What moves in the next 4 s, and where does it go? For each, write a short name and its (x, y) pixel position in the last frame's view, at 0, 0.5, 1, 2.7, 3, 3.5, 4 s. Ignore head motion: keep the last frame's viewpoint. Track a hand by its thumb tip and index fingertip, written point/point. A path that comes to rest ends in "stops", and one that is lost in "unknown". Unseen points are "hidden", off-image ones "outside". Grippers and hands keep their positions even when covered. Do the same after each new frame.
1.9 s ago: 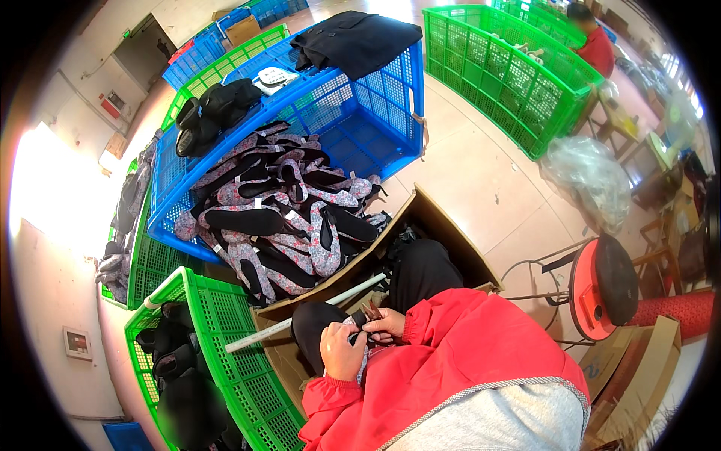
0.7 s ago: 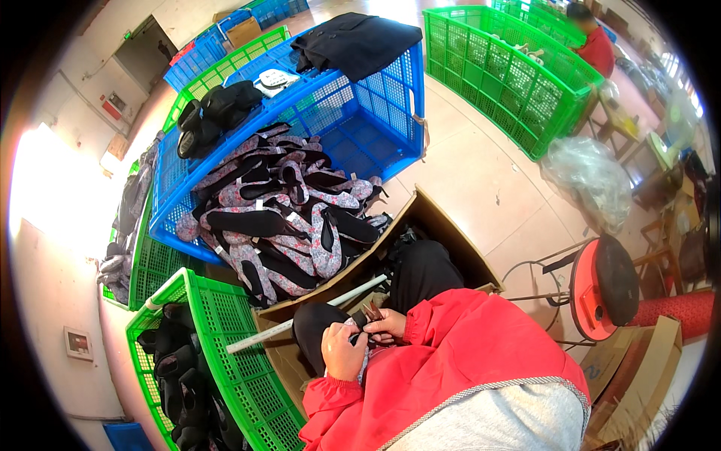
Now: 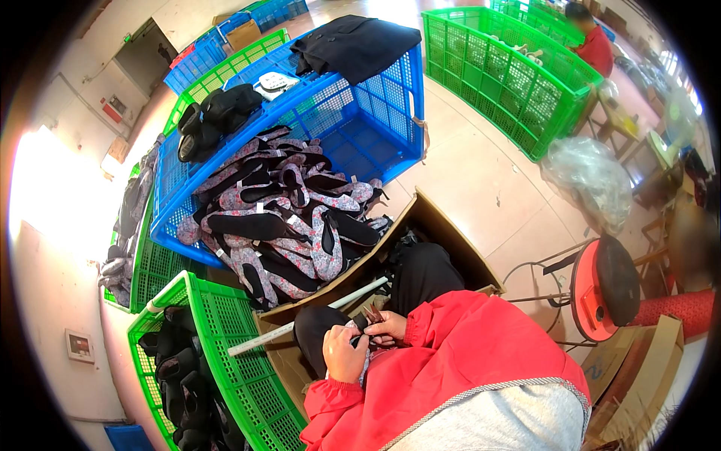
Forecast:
right hand: (367, 330)/(365, 330) (367, 330)/(365, 330) (367, 330)/(366, 331) (367, 330)/(370, 332) (367, 329)/(371, 332) (368, 327)/(364, 327) (371, 310)/(371, 314)

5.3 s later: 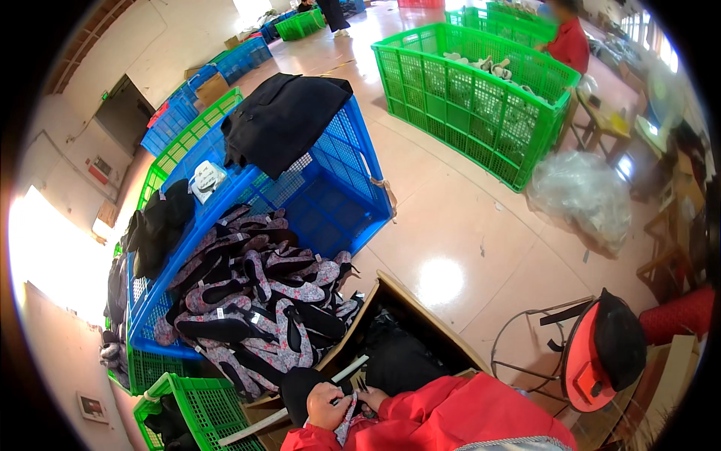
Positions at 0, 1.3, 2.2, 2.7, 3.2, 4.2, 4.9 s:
floral and black fabric shoe upper: (347, 415) (335, 441) (335, 438) stops
small metal thread snips: (362, 386) (365, 385) (371, 378) stops
left hand: (349, 398)/(341, 399) (335, 421)/(328, 423) (337, 418)/(331, 419) (340, 418)/(332, 420) stops
right hand: (354, 392)/(352, 394) (362, 396)/(358, 394) (368, 389)/(362, 386) stops

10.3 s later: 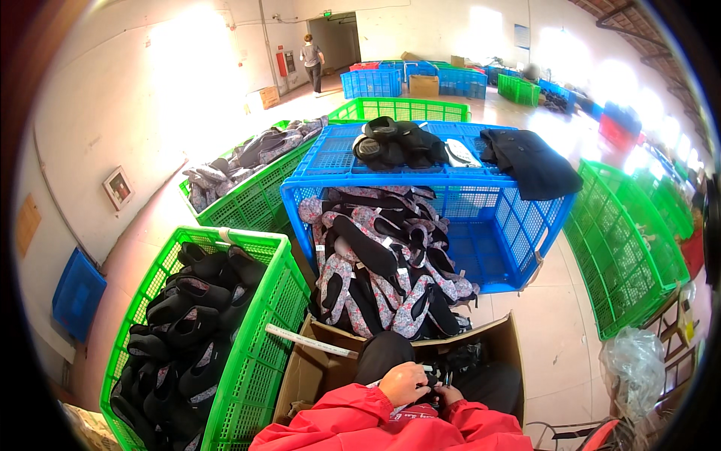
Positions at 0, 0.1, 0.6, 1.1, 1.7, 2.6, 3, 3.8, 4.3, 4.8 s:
white plastic pipe: (348, 353) (348, 353) (348, 353) (348, 353) (348, 353) (345, 353) (338, 329) (403, 254) (474, 246) (488, 256)
left hand: (428, 389)/(422, 386) (428, 389)/(422, 386) (428, 389)/(422, 386) (428, 389)/(422, 386) (428, 388)/(422, 386) (301, 338)/(300, 337) (269, 298)/(267, 300) (276, 271)/(276, 263) (362, 319)/(351, 319) (367, 317)/(359, 313)

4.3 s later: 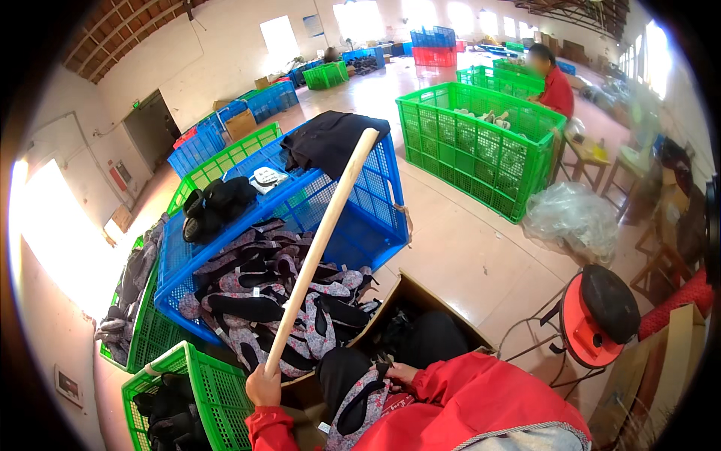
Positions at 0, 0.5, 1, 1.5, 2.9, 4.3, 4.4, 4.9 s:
white plastic pipe: (319, 246) (335, 246) (307, 353) (301, 379) (312, 383) (304, 384) stops
left hand: (275, 366)/(269, 372) (277, 362)/(269, 363) (245, 377)/(247, 374) (247, 390)/(250, 392) (297, 397)/(288, 386) (329, 388)/(325, 373) (343, 397)/(339, 383) (371, 395)/(364, 389)

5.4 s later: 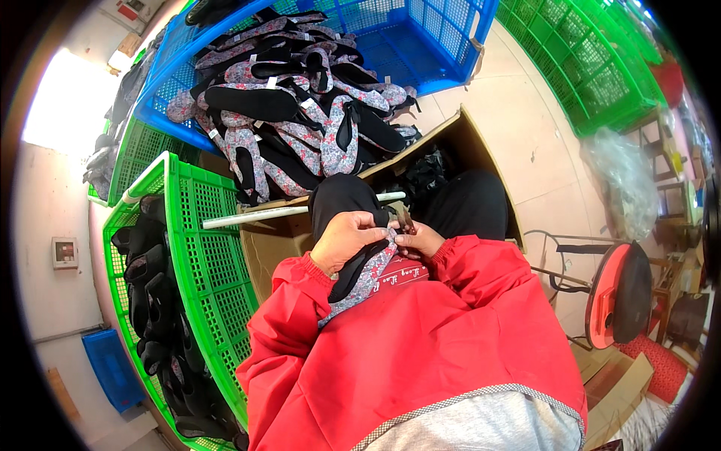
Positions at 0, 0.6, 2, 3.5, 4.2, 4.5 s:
small metal thread snips: (404, 221) (426, 211) (396, 233) (394, 231) (396, 231) (400, 255)
left hand: (382, 233)/(383, 234) (374, 217)/(370, 222) (387, 218)/(388, 223) (392, 217)/(391, 222) (386, 208)/(384, 214) (401, 178)/(399, 182)
right hand: (395, 237)/(386, 226) (417, 219)/(407, 214) (399, 230)/(404, 242) (399, 229)/(400, 240) (405, 228)/(401, 238) (413, 247)/(400, 255)

